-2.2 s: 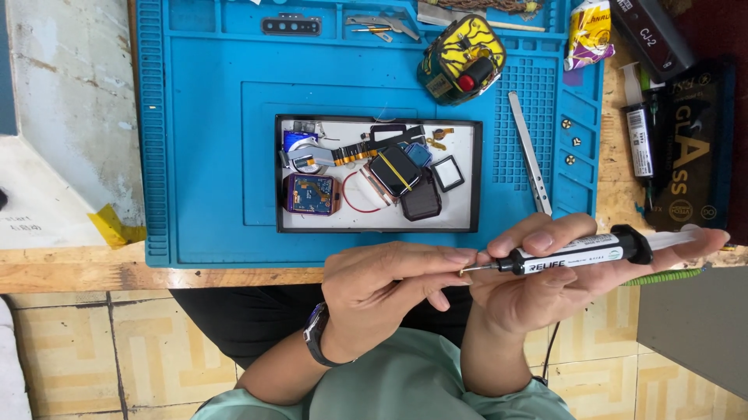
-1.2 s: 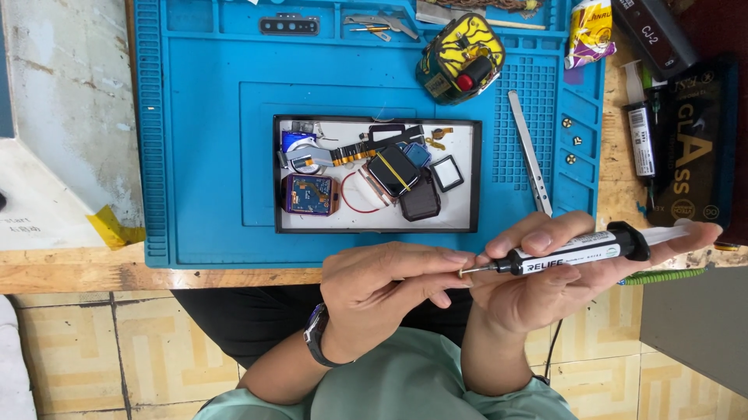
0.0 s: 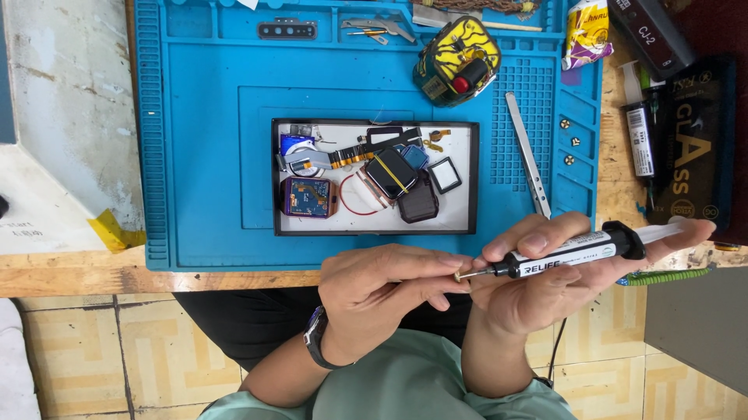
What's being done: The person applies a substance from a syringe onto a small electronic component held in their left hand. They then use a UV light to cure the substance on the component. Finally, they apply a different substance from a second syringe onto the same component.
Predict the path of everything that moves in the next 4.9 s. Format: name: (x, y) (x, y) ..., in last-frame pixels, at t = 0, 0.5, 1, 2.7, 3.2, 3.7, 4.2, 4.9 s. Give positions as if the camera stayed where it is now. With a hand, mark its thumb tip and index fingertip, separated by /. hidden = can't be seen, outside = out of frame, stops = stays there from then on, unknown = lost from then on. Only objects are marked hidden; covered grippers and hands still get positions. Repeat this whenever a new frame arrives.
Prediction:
right hand: (606, 267)/(663, 249) (619, 271)/(664, 255) (599, 267)/(657, 254) (628, 293)/(671, 260) (640, 262)/(673, 230) (648, 259)/(690, 230) (601, 257)/(691, 236) (614, 260)/(691, 237)

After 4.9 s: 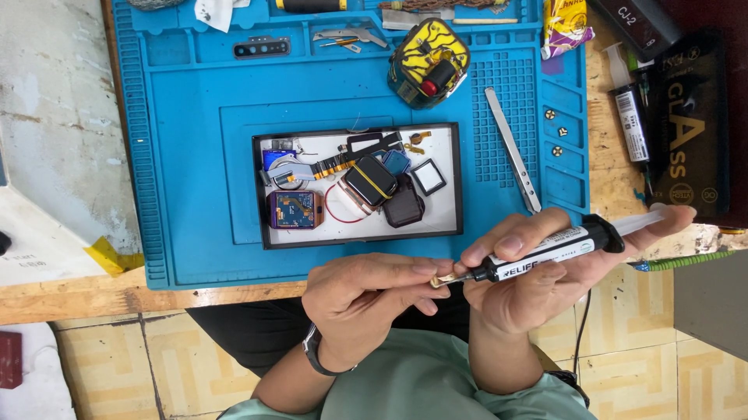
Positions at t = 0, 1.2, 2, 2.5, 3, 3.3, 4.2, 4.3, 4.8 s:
right hand: (593, 251)/(677, 220) (644, 263)/(675, 218) (612, 247)/(677, 221) (604, 256)/(674, 223) (645, 258)/(667, 215) (631, 253)/(672, 213) (605, 256)/(677, 225) stops

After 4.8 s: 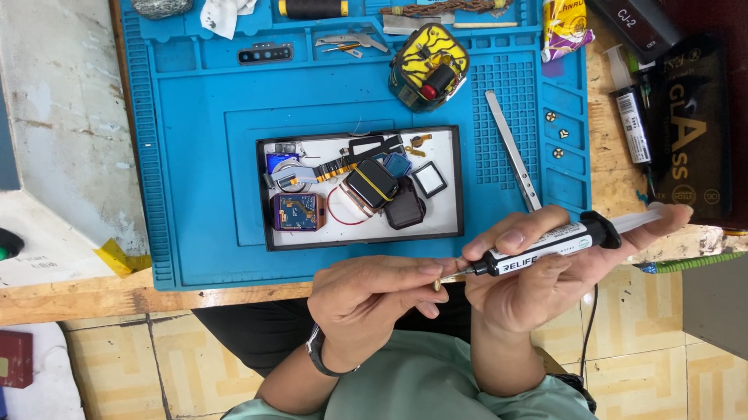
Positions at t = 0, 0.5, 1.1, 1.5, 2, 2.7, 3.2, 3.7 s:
right hand: (599, 257)/(675, 223) (585, 256)/(674, 218) (585, 255)/(674, 217) (591, 253)/(671, 216) (588, 251)/(671, 214) (573, 254)/(671, 214) (569, 257)/(669, 214) (575, 254)/(671, 215)

